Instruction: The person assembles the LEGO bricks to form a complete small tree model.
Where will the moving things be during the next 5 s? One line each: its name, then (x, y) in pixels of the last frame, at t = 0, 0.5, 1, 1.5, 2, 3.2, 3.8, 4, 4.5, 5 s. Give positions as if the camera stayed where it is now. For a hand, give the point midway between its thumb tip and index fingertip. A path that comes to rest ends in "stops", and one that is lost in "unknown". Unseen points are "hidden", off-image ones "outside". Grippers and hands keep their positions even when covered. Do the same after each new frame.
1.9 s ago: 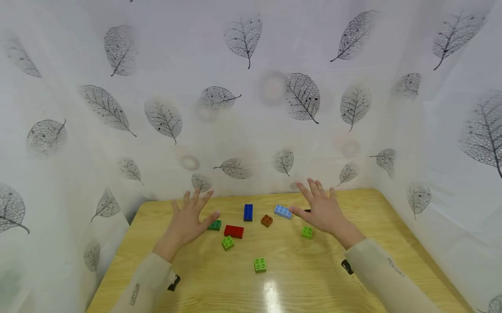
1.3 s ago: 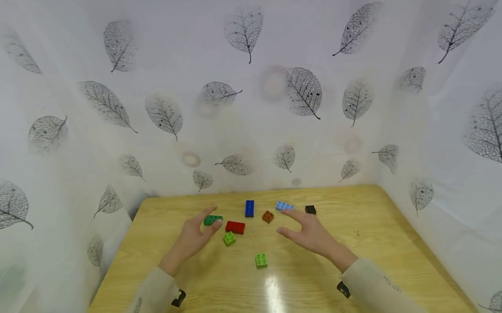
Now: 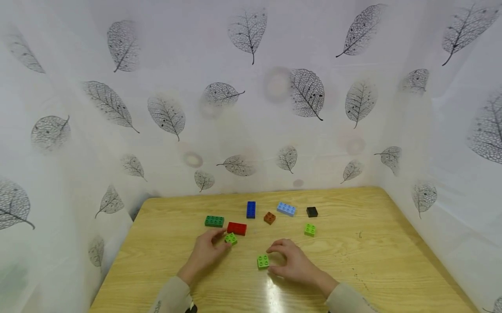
lime green 2x2 brick: (231, 238) (231, 239) (230, 238) (235, 242) (245, 244) (262, 256) stops
left hand: (228, 237) (229, 241) (229, 241) (235, 244) (245, 246) (262, 259) stops

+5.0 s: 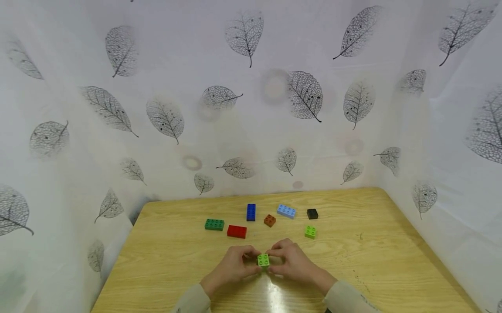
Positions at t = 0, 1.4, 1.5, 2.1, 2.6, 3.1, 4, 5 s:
lime green 2x2 brick: (311, 231) (311, 231) (311, 231) (311, 231) (311, 231) (310, 231) (311, 231) (296, 236)
right hand: (265, 262) (266, 263) (266, 262) (296, 235) (311, 228) (313, 231) (312, 233) (298, 238)

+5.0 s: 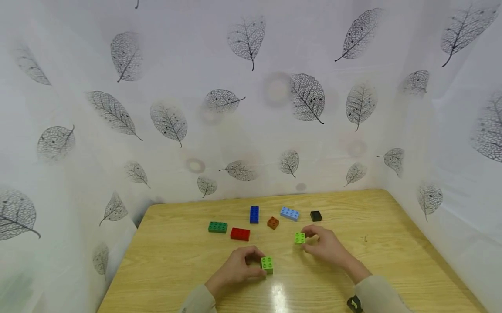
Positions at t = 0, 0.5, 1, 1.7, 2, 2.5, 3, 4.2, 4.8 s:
lime green 2x2 brick: (300, 238) (287, 249) (276, 258) (272, 261) (271, 260) (267, 261) stops
right hand: (301, 240) (287, 250) (277, 261) (273, 264) (271, 263) (268, 264) stops

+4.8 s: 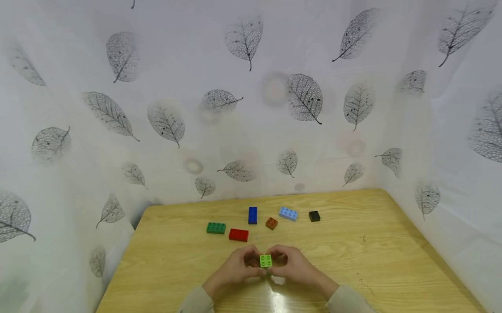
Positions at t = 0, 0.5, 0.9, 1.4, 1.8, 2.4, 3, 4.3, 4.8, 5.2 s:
dark green 2x4 brick: (216, 228) (216, 228) (216, 228) (216, 228) (216, 228) (217, 228) (219, 227) (243, 246) (250, 252) (254, 256)
left hand: (264, 267) (247, 248) (223, 227) (215, 226) (212, 227) (213, 231) (214, 231) (238, 250) (245, 258) (249, 260)

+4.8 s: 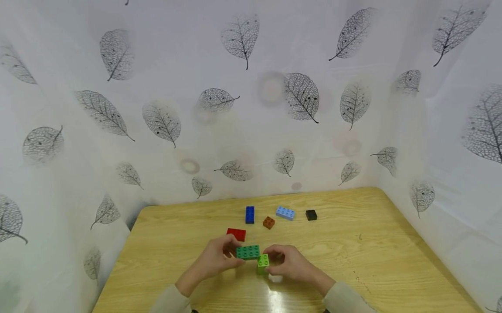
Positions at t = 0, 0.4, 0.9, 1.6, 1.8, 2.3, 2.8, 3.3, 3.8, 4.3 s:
left hand: (243, 258) (246, 260) (247, 262) (247, 264) (247, 264) (256, 260) stops

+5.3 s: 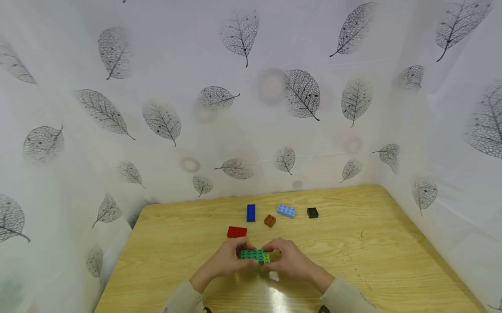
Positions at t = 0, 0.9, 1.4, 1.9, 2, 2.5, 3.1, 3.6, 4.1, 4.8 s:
right hand: (259, 261) (258, 261) (258, 261) (276, 233) (281, 225) (290, 212) (290, 211) (289, 212) (288, 214) (285, 215)

